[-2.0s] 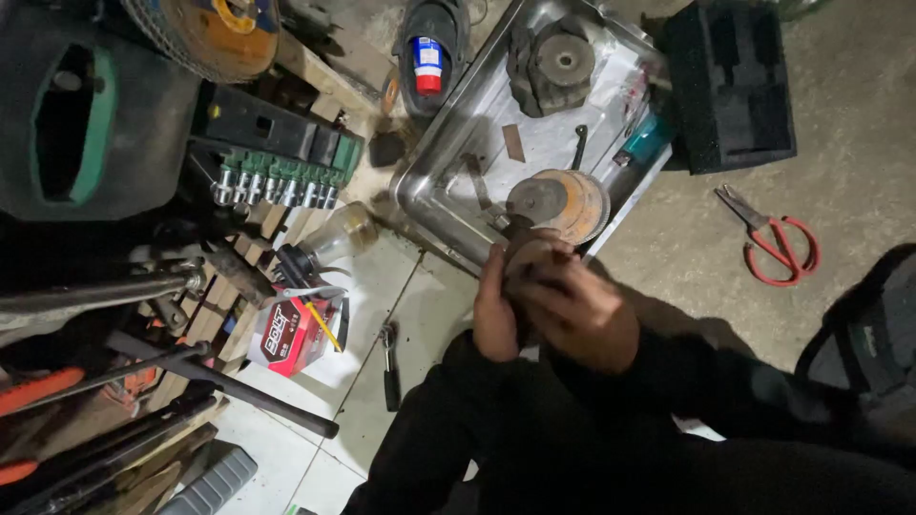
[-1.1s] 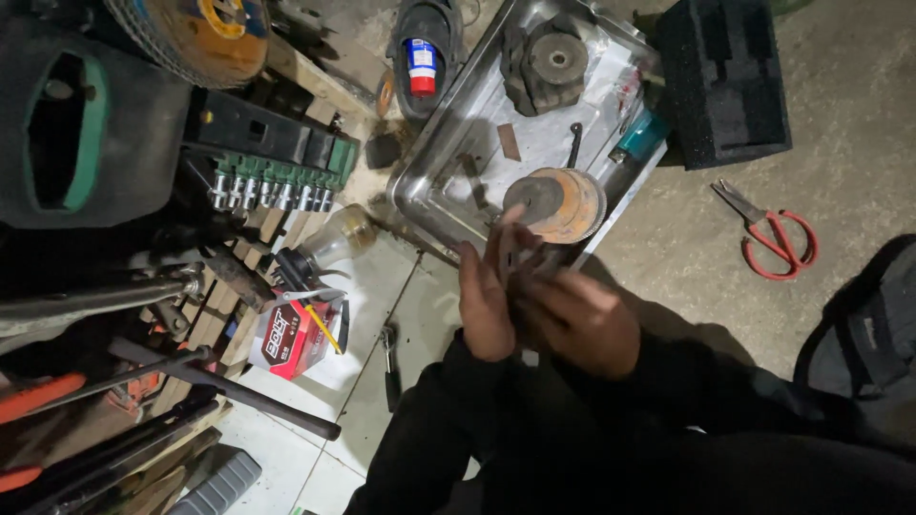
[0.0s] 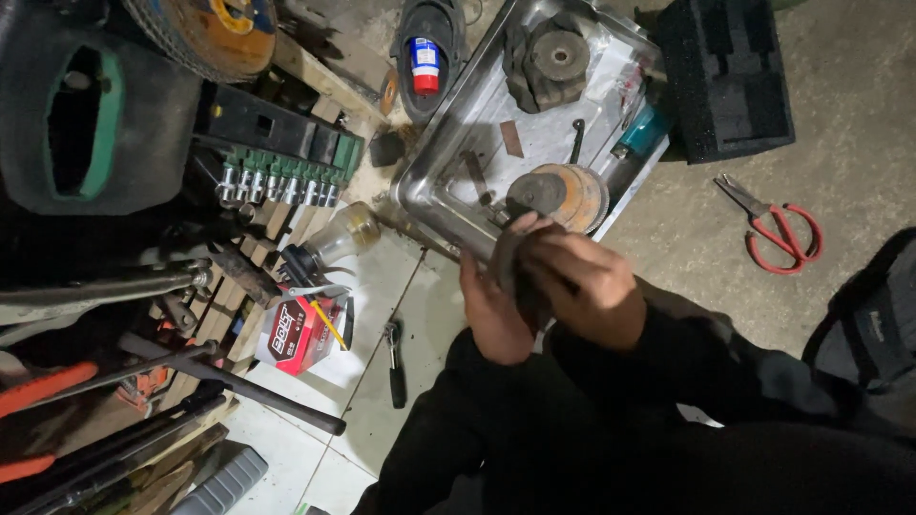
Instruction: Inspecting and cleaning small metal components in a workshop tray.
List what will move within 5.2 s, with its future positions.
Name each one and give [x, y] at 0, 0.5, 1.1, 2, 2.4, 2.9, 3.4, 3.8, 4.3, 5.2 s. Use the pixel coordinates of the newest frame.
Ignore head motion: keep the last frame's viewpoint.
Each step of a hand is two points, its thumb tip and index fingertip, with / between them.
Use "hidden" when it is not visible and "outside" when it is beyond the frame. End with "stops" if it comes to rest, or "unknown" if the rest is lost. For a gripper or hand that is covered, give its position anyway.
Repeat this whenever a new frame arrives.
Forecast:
worn rusty brown grinding disc: [510, 265] [512, 263] [515, 259] [516, 287] [527, 276] [513, 274] [522, 277] [515, 279] [526, 273] [253, 12]
dark dirty rag: [538, 279] [542, 279] [542, 279] [562, 268] [555, 287] [549, 306] [539, 314] [548, 302] [572, 265] [562, 311]
left hand: [461, 249]/[532, 218] [456, 246]/[535, 217] [469, 249]/[535, 212] [468, 254]/[532, 228] [468, 257]/[551, 234] [439, 259]/[521, 225] [451, 259]/[529, 230] [463, 250]/[538, 230] [501, 243]/[522, 217] [258, 40]/[214, 13]
right hand: [535, 270]/[530, 250] [547, 285]/[538, 264] [536, 304]/[527, 285] [547, 298]/[540, 284] [540, 301]/[540, 280] [538, 317]/[537, 292] [530, 328]/[518, 303] [537, 311]/[540, 283] [568, 268]/[556, 275] [532, 342]/[531, 344]

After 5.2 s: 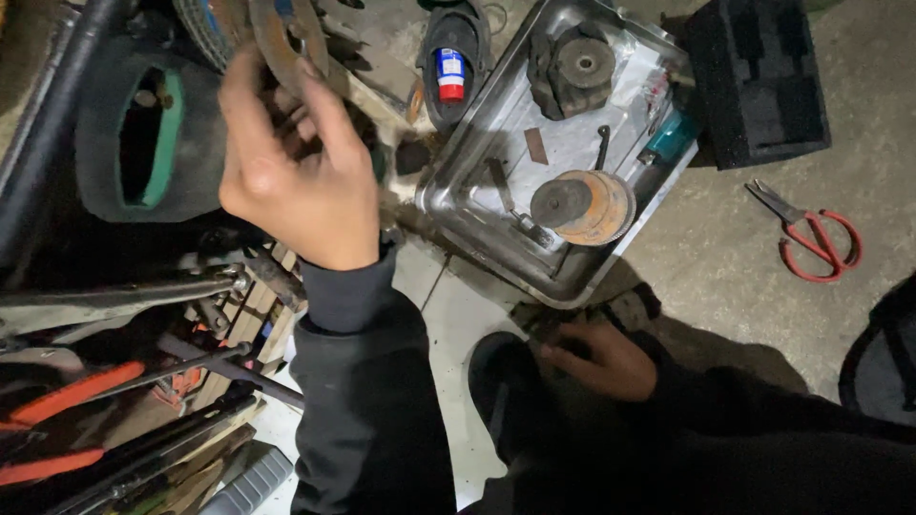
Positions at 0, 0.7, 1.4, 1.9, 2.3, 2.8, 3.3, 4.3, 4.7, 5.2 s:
small grinding disc with orange and blue label: hidden hidden hidden hidden hidden hidden [540, 255] [560, 289] stops
dark dirty rag: [580, 326] [578, 333] [576, 332] [578, 332] [582, 332] [582, 333] [597, 327] [580, 308] stops
small dark grey cutting disc: [558, 202] [558, 202] [554, 201] [547, 221] [566, 223] stops
left hand: [296, 65]/[258, 41] [547, 211]/[547, 185] [560, 226]/[546, 162] [555, 252]/[542, 198] [580, 248]/[566, 195] [578, 245]/[566, 194] [507, 239]/[553, 220] [514, 268]/[594, 262] [503, 274]/[586, 261] [498, 270]/[581, 261]
right hand: [549, 356]/[548, 358] [571, 388]/[555, 343] [611, 371]/[591, 349] [603, 354]/[592, 336] [604, 369]/[596, 347] [601, 365]/[590, 346] [600, 352]/[584, 325] [567, 321]/[559, 299] [560, 333]/[555, 311] [567, 327]/[557, 299]

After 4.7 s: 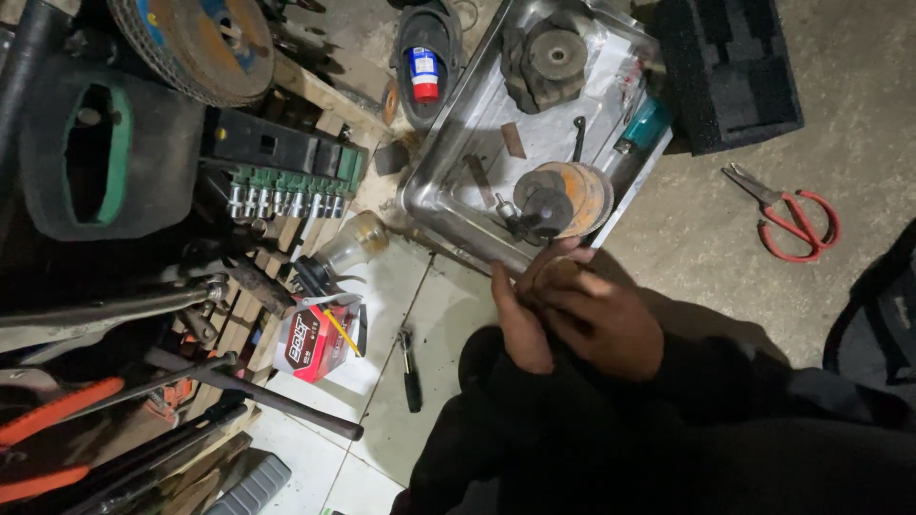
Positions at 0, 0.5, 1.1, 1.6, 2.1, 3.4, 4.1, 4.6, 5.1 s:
small grinding disc with orange and blue label: [554, 279] [550, 279] [526, 280] [542, 282] [557, 279] [545, 290] [541, 298] [531, 296] [546, 291]
dark dirty rag: [565, 300] [567, 300] [573, 288] [561, 292] [577, 276] [560, 308] [570, 292] [568, 284] [564, 303]
left hand: [490, 263]/[572, 246] [485, 260]/[567, 246] [457, 258]/[531, 242] [491, 257]/[561, 242] [551, 271]/[551, 237] [487, 277]/[562, 253] [479, 282]/[545, 247] [459, 272]/[534, 245] [494, 265]/[570, 253]
right hand: [550, 319]/[543, 297] [557, 313]/[545, 286] [568, 300]/[564, 270] [554, 299]/[548, 268] [577, 277]/[576, 279] [544, 321]/[536, 302] [557, 285]/[554, 265] [560, 310]/[555, 291] [550, 307]/[544, 291]

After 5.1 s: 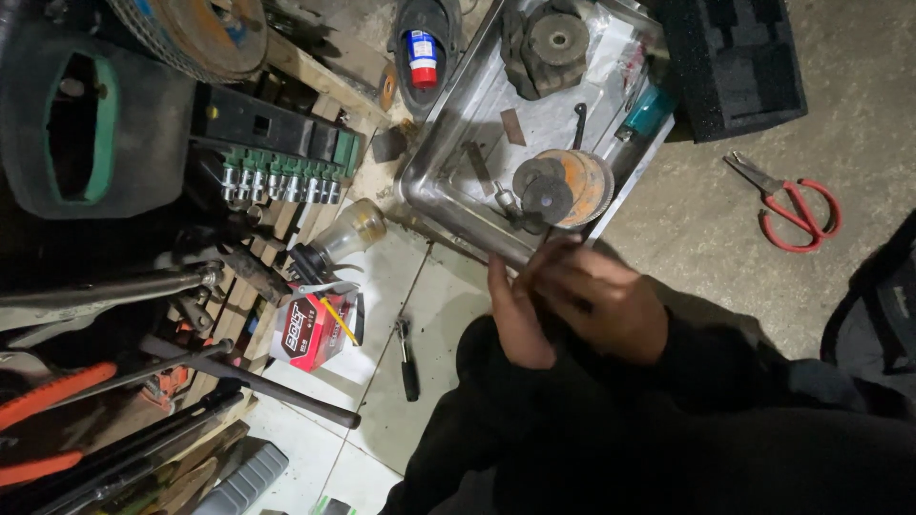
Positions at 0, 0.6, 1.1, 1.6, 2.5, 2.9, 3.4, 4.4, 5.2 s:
small grinding disc with orange and blue label: [545, 280] [546, 278] [532, 274] [528, 283] [545, 283] [548, 282] [541, 282] [532, 278] [527, 285]
dark dirty rag: [564, 292] [560, 282] [569, 274] [579, 276] [570, 293] [566, 298] [564, 300] [567, 266] [563, 278]
left hand: [493, 255]/[571, 242] [484, 256]/[559, 232] [469, 254]/[530, 236] [459, 250]/[531, 234] [477, 259]/[570, 242] [476, 262]/[568, 239] [464, 267]/[552, 238] [467, 259]/[538, 232] [449, 272]/[525, 235]
right hand: [549, 296]/[543, 280] [557, 301]/[554, 278] [566, 286]/[565, 271] [567, 281]/[567, 282] [556, 302]/[556, 287] [549, 309]/[545, 293] [547, 318]/[546, 305] [554, 273]/[558, 259] [550, 290]/[553, 268]

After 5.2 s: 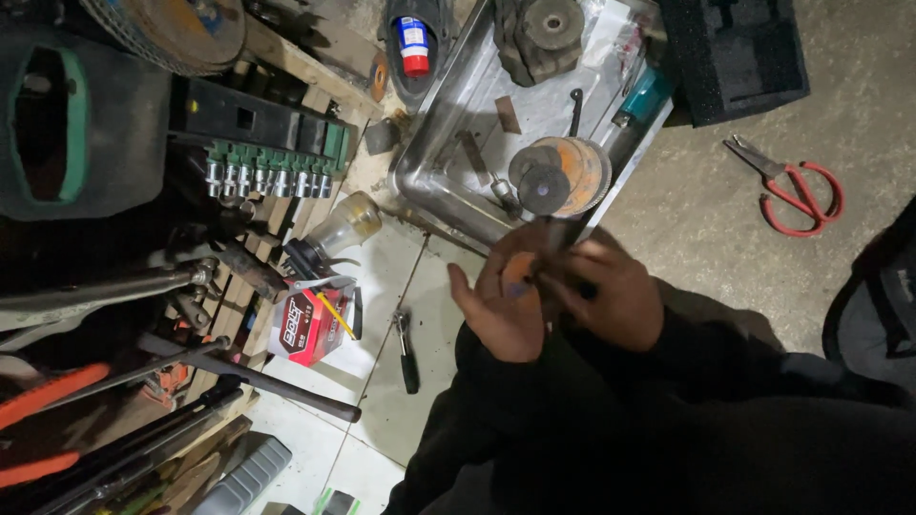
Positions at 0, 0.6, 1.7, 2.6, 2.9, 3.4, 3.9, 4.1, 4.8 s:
small grinding disc with orange and blue label: [525, 279] [539, 283] [541, 286] [525, 274] [509, 268] [519, 281] [503, 280] [498, 281] [509, 292]
left hand: [447, 267]/[523, 229] [459, 259]/[539, 218] [462, 254]/[547, 217] [447, 246]/[513, 215] [434, 246]/[496, 213] [447, 244]/[521, 209] [457, 238]/[495, 218] [452, 238]/[493, 219] [412, 281]/[490, 243]
right hand: [549, 285]/[552, 261] [564, 286]/[560, 265] [544, 290]/[545, 272] [567, 265]/[571, 253] [562, 296]/[558, 267] [551, 300]/[544, 272] [584, 269]/[586, 259] [595, 284]/[615, 293] [550, 298]/[549, 280]

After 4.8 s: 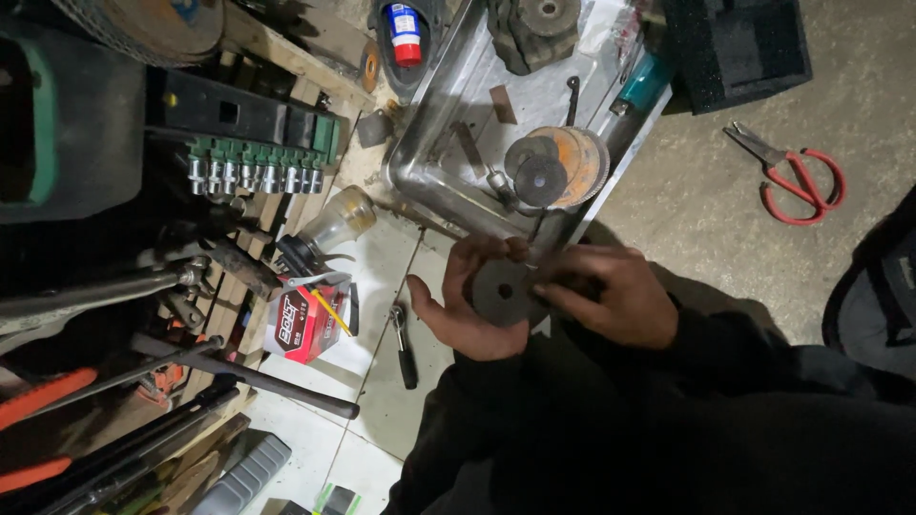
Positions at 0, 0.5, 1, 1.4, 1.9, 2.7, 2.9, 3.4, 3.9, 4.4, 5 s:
small grinding disc with orange and blue label: [504, 292] [496, 293] [488, 290] [500, 279] [541, 249] [518, 272] [524, 267] [533, 280] [511, 263] [523, 261] [505, 265]
dark dirty rag: [558, 279] [543, 299] [534, 301] [538, 288] [588, 269] [541, 283] [540, 299] [551, 284] [553, 280] [572, 275] [548, 262]
left hand: [406, 282]/[483, 243] [398, 286]/[471, 255] [393, 280]/[463, 256] [431, 255]/[485, 243] [527, 255]/[531, 255] [488, 238]/[518, 210] [478, 238]/[537, 223] [492, 250]/[552, 237] [464, 242]/[518, 226] [487, 254]/[504, 245] [432, 258]/[500, 216]
right hand: [545, 297]/[544, 279] [534, 323]/[529, 301] [534, 319]/[520, 294] [551, 292]/[539, 269] [579, 241]/[567, 221] [546, 308]/[534, 283] [544, 315]/[531, 296] [548, 275]/[543, 264] [543, 297]/[536, 284] [562, 268]/[564, 252] [549, 263]/[547, 237]

